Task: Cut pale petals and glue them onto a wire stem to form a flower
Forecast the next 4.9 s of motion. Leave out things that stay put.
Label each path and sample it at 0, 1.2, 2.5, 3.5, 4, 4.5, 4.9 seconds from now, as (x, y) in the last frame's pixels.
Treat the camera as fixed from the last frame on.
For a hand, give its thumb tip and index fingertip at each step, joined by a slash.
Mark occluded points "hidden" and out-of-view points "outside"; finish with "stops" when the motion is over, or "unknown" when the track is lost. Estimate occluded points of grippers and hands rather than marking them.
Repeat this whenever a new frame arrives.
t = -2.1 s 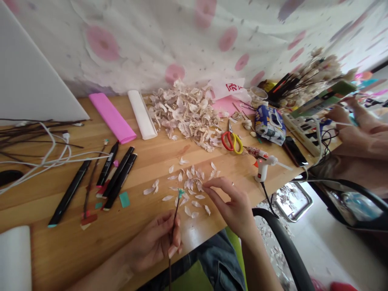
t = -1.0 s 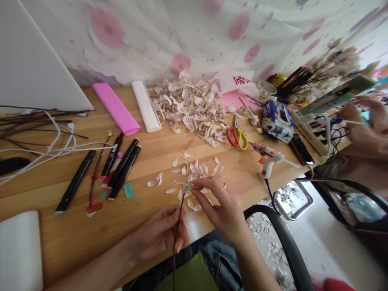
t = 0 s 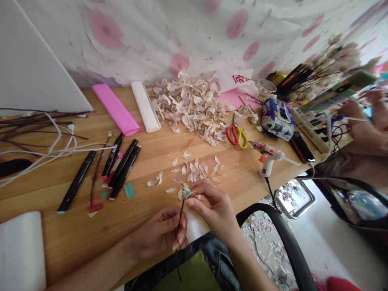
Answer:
brown wire flower stem with teal calyx: (179, 226) (178, 232) (179, 233) stops
left hand: (181, 215)/(182, 227) (181, 219)/(181, 236) (180, 224)/(180, 240) (179, 224)/(179, 245) (178, 222)/(181, 241) stops
right hand: (184, 198)/(188, 201) (184, 204)/(187, 209) (186, 217)/(187, 217) (182, 224)/(193, 219) (182, 213)/(194, 215) (188, 214)/(190, 216) (191, 211)/(187, 218)

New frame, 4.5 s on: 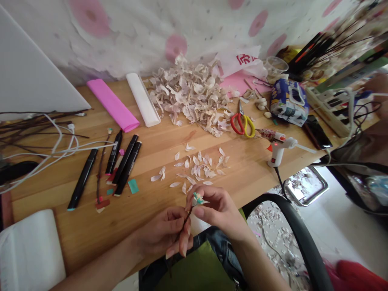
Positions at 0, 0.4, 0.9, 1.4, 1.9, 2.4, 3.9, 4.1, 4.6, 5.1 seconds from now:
brown wire flower stem with teal calyx: (182, 230) (182, 231) (182, 231) (181, 229) (181, 229) (181, 229) (179, 213) (172, 204) (184, 208) (220, 219)
left hand: (183, 217)/(186, 234) (183, 218)/(185, 234) (182, 220)/(186, 235) (183, 216)/(186, 231) (184, 214)/(185, 229) (185, 215)/(185, 229) (179, 199)/(182, 210) (190, 205)/(189, 199) (206, 206)/(193, 213) (249, 226)/(235, 233)
right hand: (191, 211)/(194, 211) (194, 208)/(191, 213) (193, 206)/(192, 216) (192, 202)/(191, 211) (188, 206)/(191, 208) (190, 212)/(191, 209) (206, 196)/(206, 197) (204, 206)/(208, 211) (219, 215)/(230, 225) (263, 258)/(262, 245)

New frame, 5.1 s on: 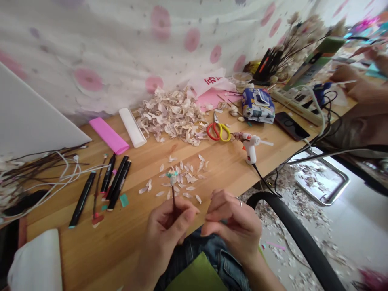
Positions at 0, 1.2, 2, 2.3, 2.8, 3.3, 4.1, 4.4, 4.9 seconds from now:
brown wire flower stem with teal calyx: (175, 208) (172, 199) (161, 207) (161, 207) (160, 207) (158, 211) (157, 214) (160, 213) (159, 211)
left hand: (192, 209)/(193, 221) (175, 187)/(174, 202) (162, 194)/(169, 196) (160, 195)/(168, 201) (163, 197)/(172, 211) (165, 198)/(174, 210) (163, 199)/(172, 211) (164, 199)/(173, 208) (166, 199)/(176, 208)
right hand: (198, 230)/(207, 224) (240, 182)/(241, 179) (226, 170)/(234, 173) (204, 176)/(205, 177) (165, 182)/(163, 184) (170, 181)/(165, 186) (172, 182)/(166, 186) (169, 181)/(167, 178) (170, 179)/(167, 182)

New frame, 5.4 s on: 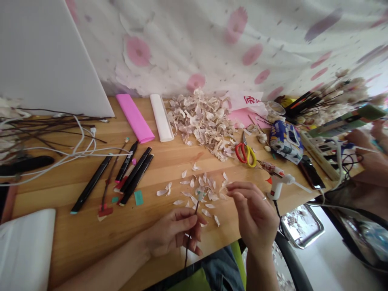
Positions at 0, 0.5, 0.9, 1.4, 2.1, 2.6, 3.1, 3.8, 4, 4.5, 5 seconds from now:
brown wire flower stem with teal calyx: (190, 230) (190, 231) (192, 238) (187, 238) (191, 232) (191, 233) stops
white hot glue gun with red pattern: (277, 175) (277, 175) (277, 175) (285, 186) (244, 248) (240, 245) (240, 246) (236, 245) (235, 245) (236, 245) (235, 237)
left hand: (197, 218)/(203, 226) (191, 214)/(201, 218) (192, 232)/(201, 245) (191, 225)/(191, 236) (192, 216)/(194, 224) (192, 220)/(193, 226) unknown

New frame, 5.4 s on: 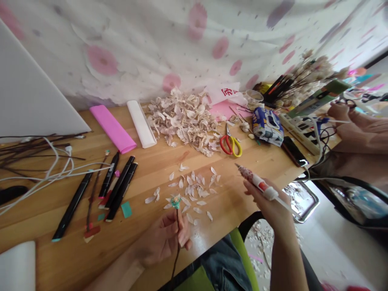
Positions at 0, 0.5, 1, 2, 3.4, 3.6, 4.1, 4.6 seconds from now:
white hot glue gun with red pattern: (258, 184) (259, 171) (262, 173) stops
pale petal: hidden hidden hidden hidden (215, 181) (219, 186) (218, 188) (200, 195)
left hand: (177, 220)/(180, 229) (173, 222)/(177, 229) (174, 225)/(177, 231) (177, 226)/(181, 230) (175, 226)/(179, 233) (176, 228)/(180, 236) (176, 231)/(181, 234) (178, 227)/(182, 230)
right hand: (243, 182)/(246, 182) (255, 184)/(260, 183) (252, 191)/(255, 196) (225, 179)/(223, 180) (218, 178)/(218, 180) (223, 182)/(226, 183) (231, 183)/(227, 183) (207, 202)/(198, 199)

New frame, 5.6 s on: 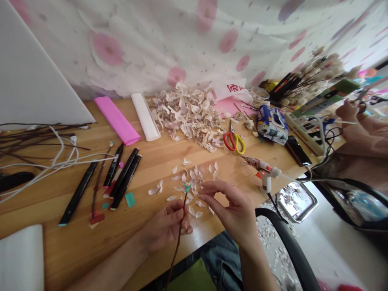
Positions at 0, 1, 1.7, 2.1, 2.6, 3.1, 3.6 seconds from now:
right hand: (200, 194)/(199, 187) (197, 189)/(196, 181) (197, 189)/(194, 182) (209, 191)/(210, 193) (197, 209)/(189, 193) (194, 210)/(187, 192) (192, 211)/(187, 190)

